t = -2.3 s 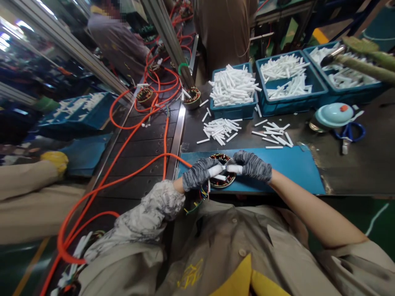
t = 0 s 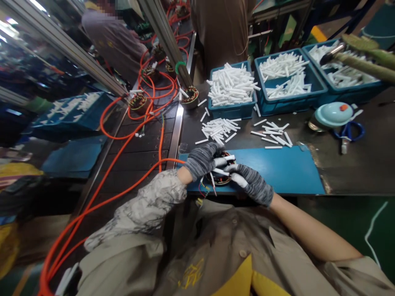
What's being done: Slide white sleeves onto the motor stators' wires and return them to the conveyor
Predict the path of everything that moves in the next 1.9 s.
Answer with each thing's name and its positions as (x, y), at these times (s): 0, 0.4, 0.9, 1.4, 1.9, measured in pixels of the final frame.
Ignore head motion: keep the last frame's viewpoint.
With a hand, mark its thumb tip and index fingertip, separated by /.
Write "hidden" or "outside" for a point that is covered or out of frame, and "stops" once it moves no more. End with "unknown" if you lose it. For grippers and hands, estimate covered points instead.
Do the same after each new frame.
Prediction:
white insulating sleeve: (228, 159) (230, 164) (226, 162) (234, 169) (222, 157)
left hand: (225, 159)/(225, 151) (227, 174)/(234, 162) (222, 173)/(232, 158) (238, 177)/(239, 160) (218, 180)/(213, 160)
right hand: (230, 174)/(222, 173) (230, 172)/(224, 169) (226, 173)/(222, 173) (242, 170)/(243, 166) (248, 164)/(245, 162)

